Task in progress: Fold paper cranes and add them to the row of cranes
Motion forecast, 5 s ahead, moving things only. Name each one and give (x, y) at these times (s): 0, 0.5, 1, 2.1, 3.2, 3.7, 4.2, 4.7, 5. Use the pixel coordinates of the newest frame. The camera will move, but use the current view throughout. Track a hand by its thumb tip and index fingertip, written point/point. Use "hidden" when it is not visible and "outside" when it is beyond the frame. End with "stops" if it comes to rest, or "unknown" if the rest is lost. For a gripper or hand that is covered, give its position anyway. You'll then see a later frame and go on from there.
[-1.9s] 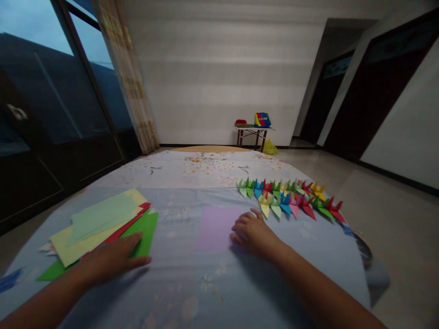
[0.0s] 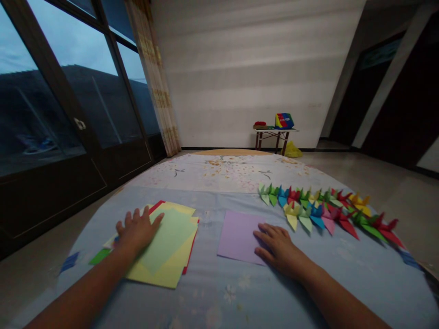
stack of colored paper sheets: (159, 242) (142, 235) (145, 230) stops
left hand: (163, 217)/(148, 209) (177, 235)/(174, 216) (223, 238)/(226, 221) (246, 270)/(249, 247) (231, 236)/(226, 219) (232, 240)/(233, 242) (235, 241)/(237, 241) stops
right hand: (257, 249)/(254, 233) (258, 250)/(254, 232) (258, 253)/(253, 234) (265, 268)/(257, 261) (269, 237)/(266, 229) (270, 244)/(266, 226) stops

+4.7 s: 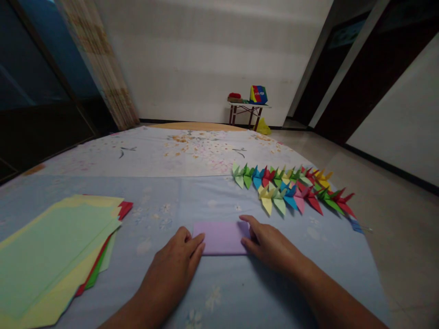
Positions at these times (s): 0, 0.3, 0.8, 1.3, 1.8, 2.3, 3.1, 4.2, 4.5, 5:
purple paper sheet: (222, 238) (221, 238) (222, 238) (222, 237) (221, 233) (224, 238) (216, 240) (219, 237) (231, 242) (228, 253)
left hand: (203, 246)/(206, 240) (203, 246)/(206, 239) (203, 247)/(205, 239) (203, 248)/(205, 239) (202, 249)/(204, 239) (203, 248)/(204, 238) (201, 254)/(205, 248) (207, 260)/(215, 257) (204, 251)/(211, 242) (206, 267)/(218, 259)
right hand: (245, 241)/(240, 219) (245, 241)/(239, 220) (245, 241)/(240, 220) (244, 238)/(241, 217) (217, 290)/(213, 256) (255, 259)/(252, 254) (227, 260)/(225, 248) (225, 261)/(223, 257) (260, 230)/(244, 222) (242, 263)/(232, 259)

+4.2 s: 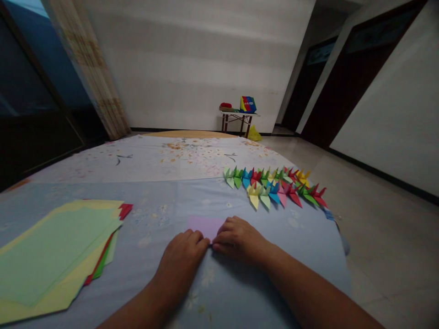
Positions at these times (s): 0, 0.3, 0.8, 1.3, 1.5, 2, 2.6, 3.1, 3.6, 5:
purple paper sheet: (211, 228) (221, 231) (219, 241) (218, 228) (216, 227) (215, 229) stops
left hand: (202, 248)/(209, 247) (198, 239)/(205, 232) (200, 253)/(211, 247) (204, 251)/(206, 229) (205, 258)/(213, 235) (206, 260)/(211, 236) (206, 259)/(209, 242) (200, 262)/(208, 250) (195, 268)/(208, 259) (205, 271)/(210, 240)
right hand: (217, 246)/(216, 244) (246, 220)/(232, 213) (232, 248)/(223, 245) (223, 232)/(225, 231) (221, 231)/(222, 219) (219, 234)/(221, 212) stops

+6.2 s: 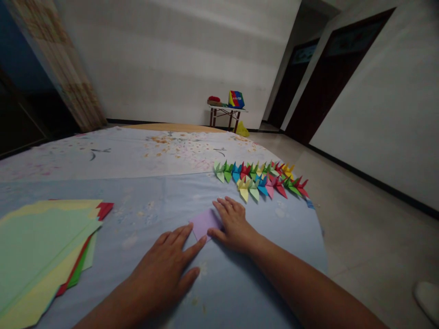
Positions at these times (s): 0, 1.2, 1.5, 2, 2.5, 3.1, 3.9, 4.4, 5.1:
purple paper sheet: (205, 225) (206, 225) (205, 226) (206, 225) (205, 223) (207, 233) (205, 233) (198, 230) (197, 229)
left hand: (196, 269)/(205, 238) (197, 268)/(206, 240) (191, 268)/(203, 240) (194, 255)/(203, 228) (192, 238)/(189, 218) (201, 256)/(210, 243) (204, 260)/(208, 249) (206, 270)/(207, 245) (208, 271)/(211, 244)
right hand: (210, 233)/(214, 204) (213, 234)/(217, 204) (221, 232)/(223, 206) (213, 233)/(213, 209) (218, 227)/(212, 202) (223, 220)/(220, 223) (227, 238)/(221, 234) (220, 225)/(219, 224) (215, 226)/(215, 220)

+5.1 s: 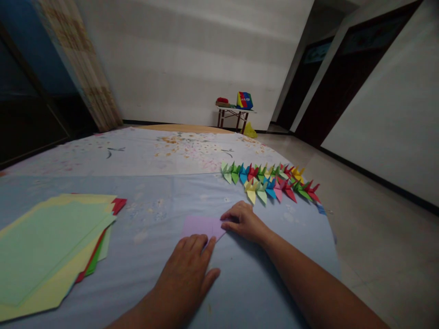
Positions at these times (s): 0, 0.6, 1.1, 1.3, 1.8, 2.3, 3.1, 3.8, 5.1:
left hand: (214, 271)/(217, 243) (214, 270)/(219, 241) (215, 267)/(218, 241) (215, 268)/(218, 240) (217, 269)/(220, 240) (217, 269)/(221, 240) (209, 282)/(217, 247) (208, 263)/(213, 246) (196, 224)/(187, 235)
right hand: (222, 226)/(221, 220) (220, 224)/(222, 219) (220, 226)/(223, 219) (220, 225)/(223, 218) (220, 226)/(227, 201) (234, 220)/(237, 199) (231, 222)/(233, 203) (223, 230)/(223, 219) (226, 218)/(223, 204)

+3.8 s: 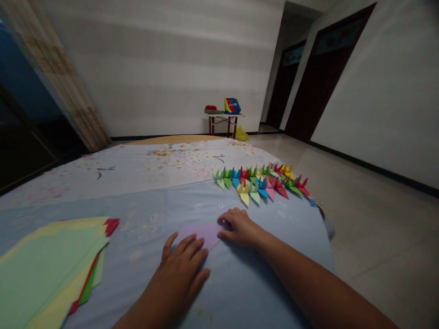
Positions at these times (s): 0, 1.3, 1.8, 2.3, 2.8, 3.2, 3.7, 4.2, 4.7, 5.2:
purple paper sheet: (198, 235) (207, 233) (208, 236) (207, 236) (201, 236) (198, 235) stops
left hand: (206, 272)/(211, 255) (191, 234)/(183, 247) (199, 256)/(204, 242) (198, 256)/(204, 244) (198, 260)/(203, 248) (200, 265)/(203, 258) (202, 266)/(205, 239) (205, 270)/(207, 247) stops
right hand: (220, 236)/(219, 225) (221, 224)/(217, 210) (221, 227)/(215, 218) (226, 238)/(221, 235) (211, 229)/(218, 229) (208, 228)/(216, 228) (208, 229)/(215, 227) (206, 230)/(214, 226) (212, 226)/(217, 225) (212, 227)/(217, 224)

